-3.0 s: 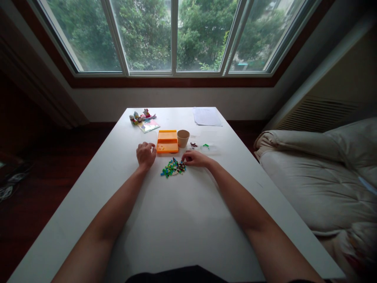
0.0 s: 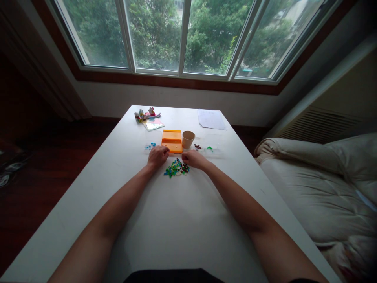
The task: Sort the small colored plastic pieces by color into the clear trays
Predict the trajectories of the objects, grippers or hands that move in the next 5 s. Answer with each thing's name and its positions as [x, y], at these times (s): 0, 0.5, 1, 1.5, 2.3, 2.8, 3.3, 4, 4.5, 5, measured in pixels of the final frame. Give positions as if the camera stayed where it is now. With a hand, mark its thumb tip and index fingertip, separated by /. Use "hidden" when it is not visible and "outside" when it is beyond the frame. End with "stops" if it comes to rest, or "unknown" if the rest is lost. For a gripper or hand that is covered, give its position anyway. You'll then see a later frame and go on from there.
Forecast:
small dark brown plastic piece: hidden hidden hidden hidden [192, 158] [193, 158] [193, 157] [198, 152] [198, 157] [198, 157]
left hand: [168, 152]/[169, 152] [163, 150]/[165, 149] [170, 155]/[171, 155] [174, 158]/[176, 156] [178, 162]/[182, 161] [178, 163]/[180, 163] [174, 161]/[176, 159] stops
right hand: [186, 160]/[185, 162] [180, 148]/[180, 147] [185, 157]/[182, 157] [189, 160]/[188, 161] [199, 150]/[195, 149] [195, 159]/[192, 157] [193, 159]/[191, 158] [199, 150]/[198, 149] [199, 152]/[198, 148] [201, 152]/[199, 151]

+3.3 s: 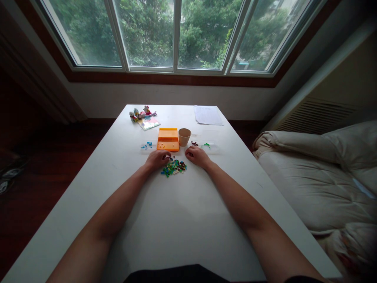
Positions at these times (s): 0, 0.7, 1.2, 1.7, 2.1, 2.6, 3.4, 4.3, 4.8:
small dark brown plastic piece: [187, 154] [193, 148] [192, 153] [192, 153] [192, 152] [189, 154] [191, 148] hidden hidden
small blue plastic piece: hidden hidden hidden hidden hidden hidden hidden [162, 149] [145, 143]
left hand: [168, 159]/[171, 157] [168, 157]/[169, 157] [169, 158]/[170, 158] [168, 158]/[170, 158] [169, 158]/[170, 158] [168, 158]/[169, 158] [168, 158]/[169, 157] [164, 151]/[164, 151] [146, 143]/[146, 143]
right hand: [188, 156]/[186, 155] [193, 146]/[193, 145] [194, 148]/[193, 145] [196, 149]/[193, 148] [194, 153]/[193, 153] [195, 151]/[194, 152] [194, 147]/[194, 146] [200, 144]/[199, 146] [206, 143]/[203, 144]

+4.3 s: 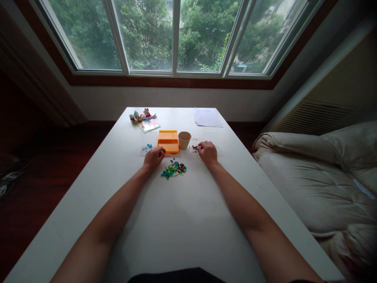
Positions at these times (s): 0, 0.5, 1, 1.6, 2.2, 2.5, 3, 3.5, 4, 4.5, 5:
small blue plastic piece: [163, 151] [145, 145] [146, 145] hidden hidden hidden hidden hidden hidden hidden hidden
left hand: [164, 153]/[165, 153] [147, 146]/[146, 145] [147, 146]/[146, 145] [157, 149]/[158, 148] [170, 162]/[173, 160] [170, 162]/[172, 161] [170, 158]/[171, 158] [173, 162]/[173, 161] [173, 162]/[173, 161] [172, 163]/[171, 162] [162, 151]/[162, 151]
right hand: [199, 146]/[199, 148] [205, 145]/[203, 146] [204, 145]/[201, 144] [188, 160]/[186, 160] [184, 161]/[182, 161] [187, 162]/[183, 161] [192, 150]/[190, 150] [195, 149]/[191, 148] [190, 152]/[188, 151] stops

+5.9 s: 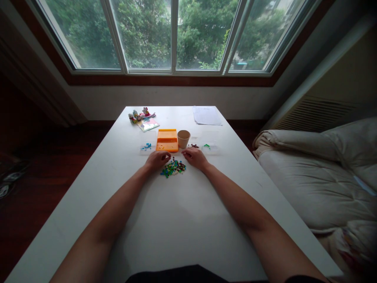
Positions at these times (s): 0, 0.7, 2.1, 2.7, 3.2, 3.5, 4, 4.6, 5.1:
small dark brown plastic piece: [173, 157] [174, 158] hidden hidden [188, 153] [188, 153] [188, 153] [188, 152] [195, 145]
left hand: [169, 158]/[170, 158] [165, 157]/[167, 157] [166, 158]/[167, 157] [166, 157]/[167, 157] [165, 158]/[166, 157] [165, 156]/[165, 156] [149, 144]/[149, 144] [151, 145]/[151, 144] [165, 156]/[167, 156]
right hand: [185, 155]/[182, 154] [181, 160]/[172, 161] [182, 156]/[181, 158] [190, 151]/[186, 151] [197, 146]/[193, 145] [190, 152]/[187, 151] [189, 154]/[187, 153] [190, 155]/[188, 153] [197, 146]/[195, 144]

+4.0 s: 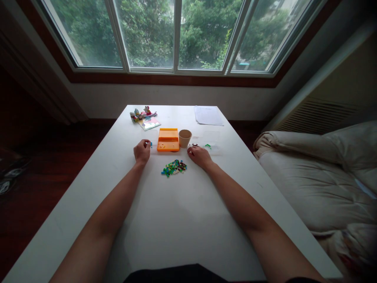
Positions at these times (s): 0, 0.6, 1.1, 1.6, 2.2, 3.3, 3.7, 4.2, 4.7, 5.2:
small dark brown plastic piece: [189, 153] [189, 152] [197, 144] hidden hidden hidden hidden hidden hidden hidden
left hand: [150, 143]/[150, 143] [152, 144]/[153, 143] [167, 155]/[168, 155] [167, 164]/[165, 164] [164, 163]/[165, 163] [170, 158]/[173, 157] [171, 156]/[174, 155] [167, 155]/[170, 154] stops
right hand: [190, 153]/[189, 153] [191, 154]/[189, 153] [198, 145]/[196, 143] [191, 151]/[188, 150] [190, 151]/[187, 150] [181, 159]/[179, 159] [180, 158]/[179, 157] [178, 158]/[177, 156] [182, 157]/[180, 155] [186, 152]/[185, 152]

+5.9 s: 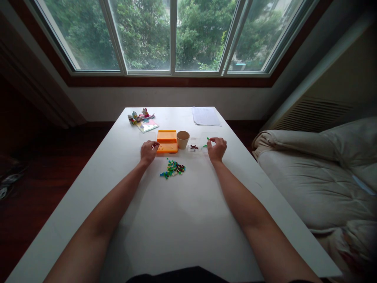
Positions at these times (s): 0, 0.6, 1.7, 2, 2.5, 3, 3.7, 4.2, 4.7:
bright green plastic piece: [208, 138] [203, 140] [205, 147] stops
small blue plastic piece: hidden hidden hidden hidden [164, 160] [149, 147] hidden hidden hidden
left hand: [158, 145]/[159, 145] [161, 147]/[162, 146] [165, 154]/[165, 154] [167, 162]/[170, 162] [166, 161]/[167, 162] [150, 147]/[150, 146] [156, 153]/[157, 152] [159, 159]/[160, 159] [160, 161]/[162, 162]
right hand: [211, 141]/[210, 141] [207, 142]/[207, 142] [186, 157]/[184, 157] [185, 158]/[183, 159] [185, 160]/[183, 161] [176, 166]/[172, 162] [170, 164]/[168, 161] stops

